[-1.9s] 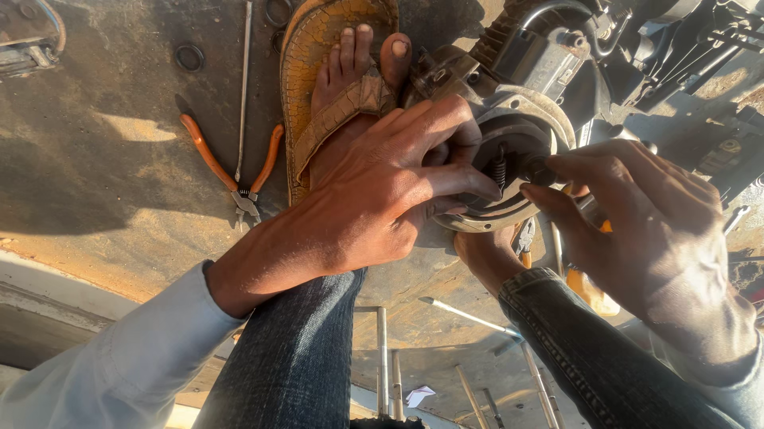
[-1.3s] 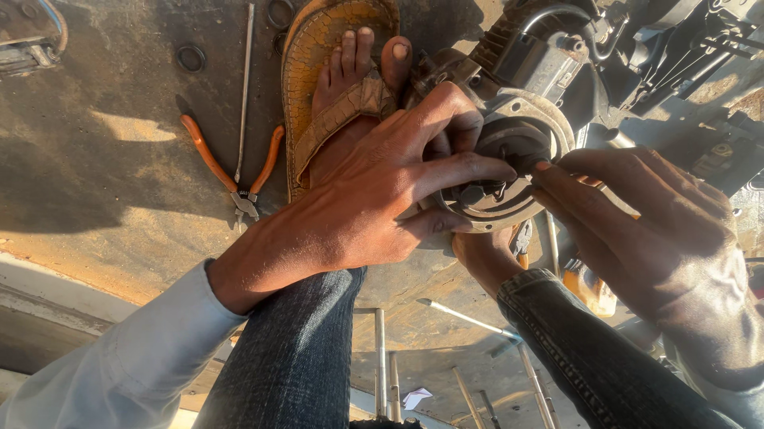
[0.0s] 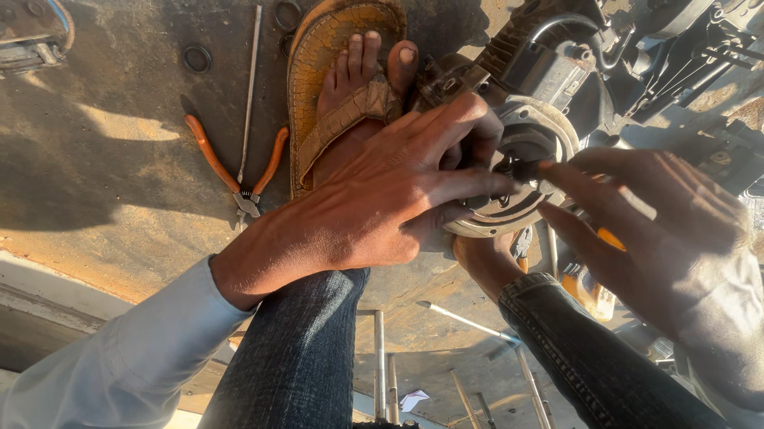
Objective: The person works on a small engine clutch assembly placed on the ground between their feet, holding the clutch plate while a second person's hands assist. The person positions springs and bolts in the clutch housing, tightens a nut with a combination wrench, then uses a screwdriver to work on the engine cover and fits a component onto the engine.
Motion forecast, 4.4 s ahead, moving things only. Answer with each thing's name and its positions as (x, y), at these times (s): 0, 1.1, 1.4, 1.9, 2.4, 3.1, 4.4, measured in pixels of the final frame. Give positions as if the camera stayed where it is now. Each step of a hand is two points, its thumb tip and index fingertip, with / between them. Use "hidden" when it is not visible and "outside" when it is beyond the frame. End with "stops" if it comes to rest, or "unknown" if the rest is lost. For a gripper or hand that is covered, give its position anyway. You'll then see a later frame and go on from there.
hex-head clutch bolt: (475, 199) (476, 193) (478, 192) (478, 192) (477, 193) (478, 181) (477, 187)
hex-head clutch bolt: (530, 170) (542, 180) (550, 185) (550, 186) (544, 178) (544, 184) (543, 186)
left hand: (439, 221)/(508, 194) (449, 192)/(474, 176) (479, 214)/(471, 185) (478, 210)/(466, 184) (475, 210)/(465, 183) (455, 201)/(470, 175) (443, 194)/(482, 157)
right hand: (552, 215)/(567, 183) (538, 193)/(549, 174) (540, 208)/(559, 167) (533, 194)/(557, 162) (584, 207)/(551, 168) (568, 205)/(537, 173) (549, 221)/(542, 198)

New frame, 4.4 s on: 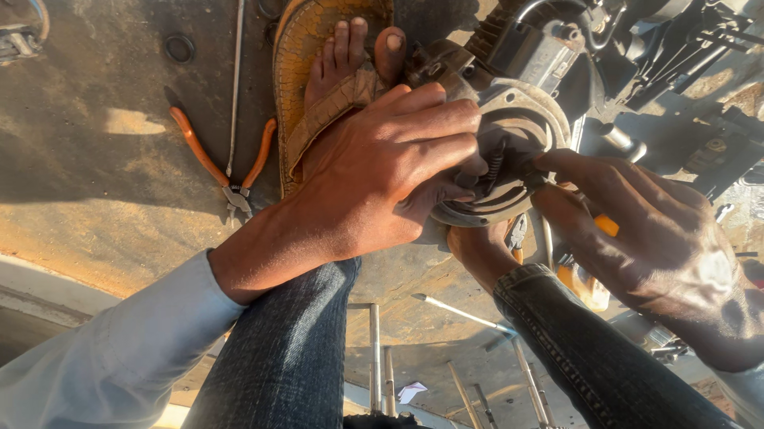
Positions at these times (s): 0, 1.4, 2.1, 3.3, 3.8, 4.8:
yellow-handled screwdriver: hidden hidden (577, 182) (542, 179) (531, 181) (533, 144)
hex-head clutch bolt: (468, 176) (467, 179) (460, 177) hidden (351, 164) (336, 160)
round clutch plate with spring: (495, 164) (494, 166) (492, 165) (427, 164) (374, 159) (360, 152)
small metal engine: (513, 101) (513, 100) (517, 98) (465, 103) (408, 101) (394, 95)
left hand: (434, 185)/(472, 146) (467, 208)/(488, 144) (414, 191)/(464, 151) (390, 193)/(419, 163) (349, 181)/(351, 144) (326, 175)/(346, 147)
right hand: (541, 210)/(534, 187) (537, 198)/(555, 165) (654, 159)/(664, 160) (538, 185)/(559, 167) (548, 167)/(548, 150) (555, 141)/(569, 126)

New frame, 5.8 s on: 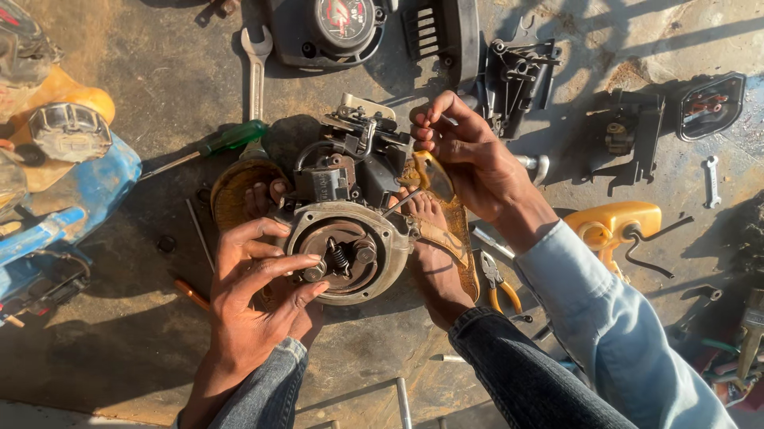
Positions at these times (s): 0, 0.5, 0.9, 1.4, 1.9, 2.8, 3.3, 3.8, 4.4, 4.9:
yellow-handled screwdriver: (424, 170) (413, 188) (418, 181) (416, 187) (427, 207) (412, 206) stops
hex-head clutch bolt: (314, 271) (320, 270) (324, 269) (327, 264) (327, 261) (327, 259) (340, 253) (329, 260) hidden hidden
hex-head clutch bolt: (364, 254) (364, 254) (364, 254) (364, 254) (364, 254) (364, 254) (371, 253) (366, 252) (375, 248) (394, 242)
round clutch plate with spring: (339, 256) (344, 256) (348, 256) (351, 254) (353, 255) (352, 253) (359, 252) (353, 251) (358, 250) (367, 246)
left hand: (325, 287)/(313, 257) (326, 282)/(324, 262) (343, 288)/(313, 259) (341, 281)/(318, 264) (340, 277)/(323, 255) (341, 269)/(317, 260) (316, 298)/(326, 255) (344, 271)/(318, 258) (337, 274)/(336, 250) (332, 273)/(330, 254)
right hand: (433, 144)/(438, 117) (426, 162)/(415, 157) (444, 161)/(426, 174) (447, 185)/(441, 165) (452, 188)/(445, 175) (469, 160)/(448, 164) (401, 292)/(378, 254) (398, 301)/(386, 264) (402, 302)/(387, 254) (393, 262)/(421, 241)

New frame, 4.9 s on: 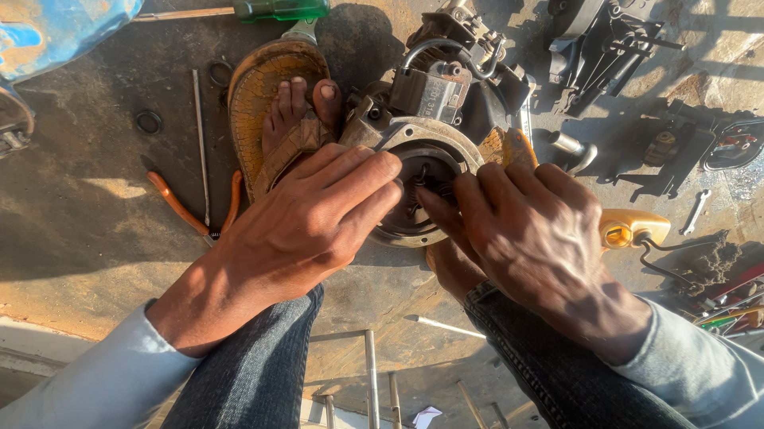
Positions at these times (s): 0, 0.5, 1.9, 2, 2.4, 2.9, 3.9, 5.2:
silver open-ended wrench: (526, 117) (526, 117) (526, 117) (526, 117) (526, 117) (518, 127) (553, 224) (546, 250)
round clutch plate with spring: (418, 189) (418, 190) (416, 190) (415, 192) (414, 190) (412, 192) (435, 193) (428, 192)
left hand: (377, 209)/(383, 187) (379, 210)/(382, 194) (382, 208)/(389, 183) (364, 211)/(394, 189) (391, 213)/(382, 178) (349, 221)/(388, 229) (406, 213)/(437, 183) (437, 213)/(440, 179)
right hand: (435, 214)/(469, 199) (440, 219)/(468, 206) (437, 215)/(462, 192) (440, 235)/(453, 203) (478, 180)/(508, 211) (502, 160)/(530, 141) (593, 222)/(595, 207) (576, 268)/(566, 258)

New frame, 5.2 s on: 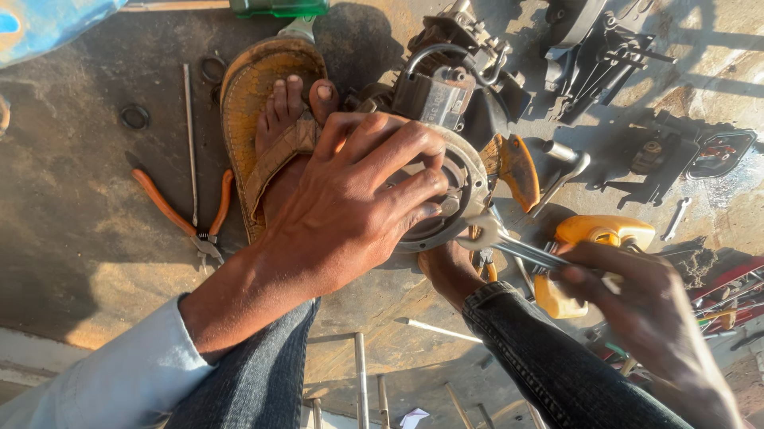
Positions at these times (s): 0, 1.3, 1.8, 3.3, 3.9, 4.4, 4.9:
silver open-ended wrench: (537, 255) (494, 253) (546, 210) (548, 191) (515, 163) stops
left hand: (435, 218)/(438, 184) (430, 254)/(458, 166) (420, 245)/(454, 172) (432, 245)/(458, 169) (389, 203)/(454, 143) (416, 234)/(443, 145) (417, 257)/(445, 141)
right hand: (566, 273)/(557, 263) (507, 276)/(505, 269) (572, 207)/(563, 197) (575, 200)/(566, 188) (534, 165)/(564, 124) (525, 159)/(561, 135) (537, 158)/(563, 141)

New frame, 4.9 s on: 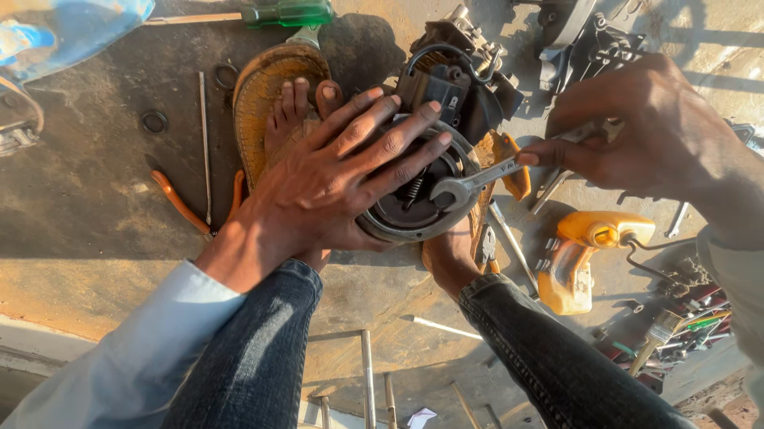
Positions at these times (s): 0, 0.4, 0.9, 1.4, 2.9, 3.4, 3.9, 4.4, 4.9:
silver open-ended wrench: (516, 163) (547, 165) (530, 169) (537, 160) (491, 173) (479, 191) (512, 196) (486, 140) (469, 228)
left hand: (419, 250)/(442, 138) (404, 196)/(381, 172) (383, 191)/(397, 173) (409, 202)/(390, 173) (398, 206)/(385, 169) (389, 197)/(376, 159) (387, 193)/(375, 158) stops
right hand: (533, 154)/(557, 137) (568, 162)/(598, 145) (547, 161)/(573, 156) (552, 161)/(573, 161) (508, 175)/(528, 170) (486, 205)/(497, 201) (535, 200)/(534, 184) (512, 137)/(510, 115) (496, 261)/(490, 244)

